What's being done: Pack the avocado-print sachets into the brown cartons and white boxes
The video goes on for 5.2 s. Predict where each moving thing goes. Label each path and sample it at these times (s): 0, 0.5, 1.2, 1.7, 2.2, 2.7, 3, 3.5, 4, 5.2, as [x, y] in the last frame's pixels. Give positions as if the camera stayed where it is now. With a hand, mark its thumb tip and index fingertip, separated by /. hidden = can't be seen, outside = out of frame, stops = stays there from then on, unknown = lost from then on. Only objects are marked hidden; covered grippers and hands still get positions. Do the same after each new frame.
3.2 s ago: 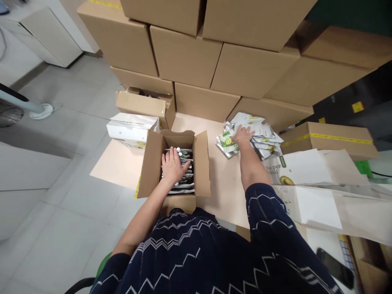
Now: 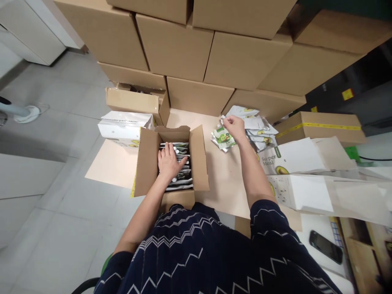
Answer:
brown carton with yellow tape: [173, 166] [173, 166] [173, 166] [173, 166] [173, 166] [173, 166] [175, 165] [183, 166] [199, 156] [193, 167]
Super Meal avocado sachet: [248, 125] [246, 125] [173, 134] [170, 141] [172, 141] [173, 143] [174, 144] [174, 144] hidden hidden
left hand: [185, 156]/[170, 143] [185, 156]/[170, 144] [185, 156]/[170, 145] [186, 157]/[171, 145] [186, 158]/[170, 145] [186, 173]/[182, 160] [170, 196]/[171, 192] [161, 187]/[160, 178] [173, 155]/[178, 149] [174, 184]/[175, 171]
right hand: [222, 120]/[222, 123] [239, 127]/[237, 126] [190, 128]/[184, 125] [180, 139]/[176, 139] [179, 143]/[178, 141] [180, 147]/[179, 144] [179, 137]/[180, 135] [205, 138]/[205, 134] [229, 138]/[230, 135] [218, 164]/[210, 159]

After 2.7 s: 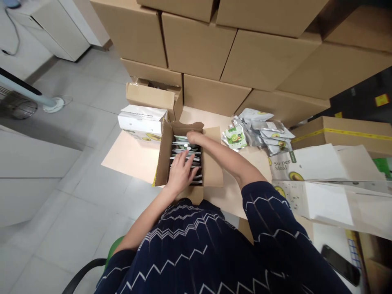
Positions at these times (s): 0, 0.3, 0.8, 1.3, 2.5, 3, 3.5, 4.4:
brown carton with yellow tape: [187, 160] [187, 160] [194, 161] [210, 153] [204, 163] [203, 158] stops
left hand: [197, 168]/[194, 155] [180, 189]/[181, 185] [172, 180]/[171, 171] [185, 150]/[190, 145] [185, 178]/[186, 165] [184, 183]/[184, 174] [183, 170]/[165, 147] [186, 180]/[177, 160]
right hand: [192, 144]/[190, 140] [192, 133]/[193, 131] [217, 136]/[217, 133] [242, 138]/[243, 135] [230, 163]/[221, 157] [235, 165]/[232, 164] [224, 155]/[232, 131] [222, 171]/[222, 144]

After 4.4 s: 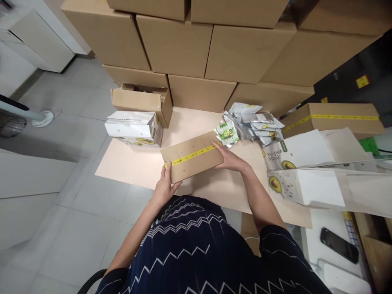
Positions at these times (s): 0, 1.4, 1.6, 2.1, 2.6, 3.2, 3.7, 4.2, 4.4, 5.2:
brown carton with yellow tape: [192, 158] [128, 150] [131, 150] [134, 151] [127, 153] stops
white avocado-print box: [299, 152] [299, 152] [299, 152] [313, 150] [288, 161] [191, 164] [185, 157] [185, 165] [186, 163] [200, 161]
left hand: [180, 181]/[169, 162] [140, 168]/[131, 147] [143, 168]/[135, 146] [158, 171]/[148, 149] [159, 172]/[160, 158] [191, 169]/[198, 164] [190, 191]/[192, 177] [201, 193]/[195, 179] [200, 189]/[195, 185] [200, 183]/[202, 179]
right hand: [214, 168]/[212, 141] [148, 172]/[153, 147] [177, 167]/[176, 153] [314, 140]/[318, 136] [294, 153]/[285, 153] [203, 189]/[193, 179] [199, 215]/[193, 202] [211, 174]/[215, 157] [216, 168]/[221, 155] [221, 161]/[222, 162]

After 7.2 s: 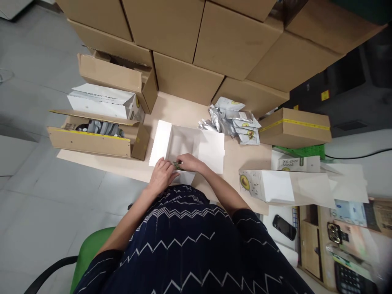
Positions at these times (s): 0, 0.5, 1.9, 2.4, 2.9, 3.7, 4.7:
white avocado-print box: [184, 149] [183, 148] [183, 155] [183, 156] [185, 159] [185, 158] [187, 156]
green spouted avocado sachet: [178, 165] [180, 163] [184, 175] [184, 175] [184, 175] [184, 175] hidden
silver spouted sachet: [207, 126] [207, 126] [208, 128] [208, 134] [211, 142] [252, 135] [181, 173]
left hand: [177, 172]/[177, 169] [180, 172]/[182, 156] [175, 175]/[182, 172] [174, 175]/[181, 173] [173, 177]/[180, 176] [175, 177]/[181, 174] [175, 177]/[179, 169]
right hand: [178, 166]/[177, 166] [177, 165]/[179, 168] [211, 131]/[211, 128] [204, 142]/[203, 134] [210, 148]/[211, 138] [261, 134]/[262, 131] [180, 168]/[178, 170]

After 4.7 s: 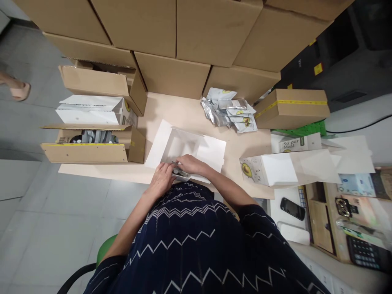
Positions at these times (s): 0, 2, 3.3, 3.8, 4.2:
silver spouted sachet: hidden [214, 135] [179, 157] [178, 165] [180, 163]
right hand: [179, 165]/[177, 168] [214, 137]/[214, 137] [181, 156]/[177, 156] [182, 164]/[177, 166] [182, 162]/[175, 159]

